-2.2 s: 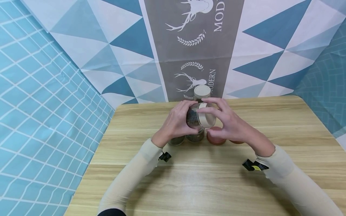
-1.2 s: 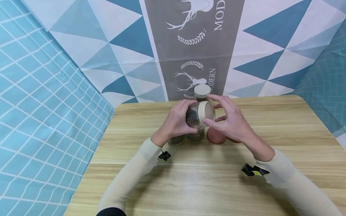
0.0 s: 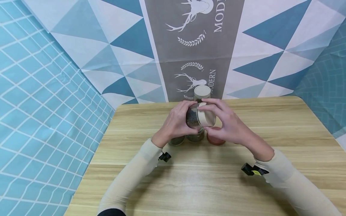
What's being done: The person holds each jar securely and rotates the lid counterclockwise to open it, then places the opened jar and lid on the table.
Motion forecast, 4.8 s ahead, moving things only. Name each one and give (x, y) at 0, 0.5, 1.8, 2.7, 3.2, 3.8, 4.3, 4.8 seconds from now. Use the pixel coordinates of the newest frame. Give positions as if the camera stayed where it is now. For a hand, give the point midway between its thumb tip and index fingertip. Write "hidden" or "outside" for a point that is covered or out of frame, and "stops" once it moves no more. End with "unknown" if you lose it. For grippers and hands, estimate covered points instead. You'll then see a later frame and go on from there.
right hand: (201, 118) (202, 120) (200, 111) (201, 119) (200, 117) (201, 109) (200, 111) (202, 113)

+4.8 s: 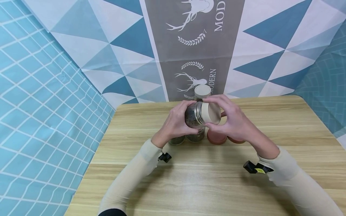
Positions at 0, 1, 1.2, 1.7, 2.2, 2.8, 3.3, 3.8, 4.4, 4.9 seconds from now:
beige lid: (211, 113) (230, 112) (236, 111) (249, 109) (261, 107) (263, 111) (262, 119) (260, 123) (257, 129) (255, 132)
right hand: (203, 113) (222, 110) (228, 109) (241, 108) (254, 106) (255, 112) (255, 123) (254, 127) (252, 132) (250, 135)

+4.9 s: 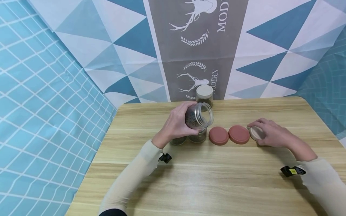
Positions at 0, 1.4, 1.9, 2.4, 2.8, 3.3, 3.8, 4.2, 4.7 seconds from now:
glass jar of dark grains: (199, 116) (196, 113) (181, 112) (165, 114) (154, 114) (152, 113) (145, 113) (147, 116) (151, 121)
left hand: (196, 117) (193, 113) (179, 114) (163, 115) (152, 115) (151, 114) (146, 111) (148, 114) (151, 120)

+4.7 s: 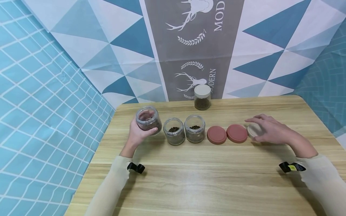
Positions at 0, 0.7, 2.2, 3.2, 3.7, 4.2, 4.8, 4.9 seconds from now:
glass jar of dark grains: (149, 121) (152, 127) (155, 132) (158, 133) stops
left hand: (149, 120) (154, 126) (154, 130) (144, 111) (153, 115) (158, 119) (161, 120) (162, 120)
right hand: (248, 132) (246, 132) (246, 133) (247, 133) (246, 131) (245, 123) (237, 114) (234, 112)

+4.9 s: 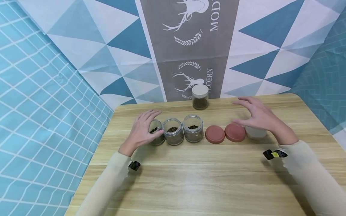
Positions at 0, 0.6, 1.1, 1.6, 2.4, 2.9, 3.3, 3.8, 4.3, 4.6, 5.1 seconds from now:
right hand: (231, 111) (213, 104) (199, 96) (191, 92) (188, 95) (188, 98) (190, 98) (191, 100) (191, 100) (191, 98) (189, 89)

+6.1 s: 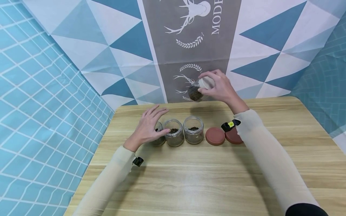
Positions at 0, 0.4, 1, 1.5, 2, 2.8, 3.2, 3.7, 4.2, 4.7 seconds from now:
glass jar with white lid: (200, 89) (199, 89) (199, 93) (199, 100) (200, 107) (200, 111) (199, 111) (197, 113) (195, 115) (198, 115)
left hand: (166, 120) (165, 120) (166, 119) (166, 119) (166, 119) (160, 108) (160, 105) (172, 111) (188, 115) (196, 117)
right hand: (197, 84) (197, 83) (197, 87) (199, 97) (201, 105) (200, 109) (200, 111) (197, 113) (195, 115) (195, 116)

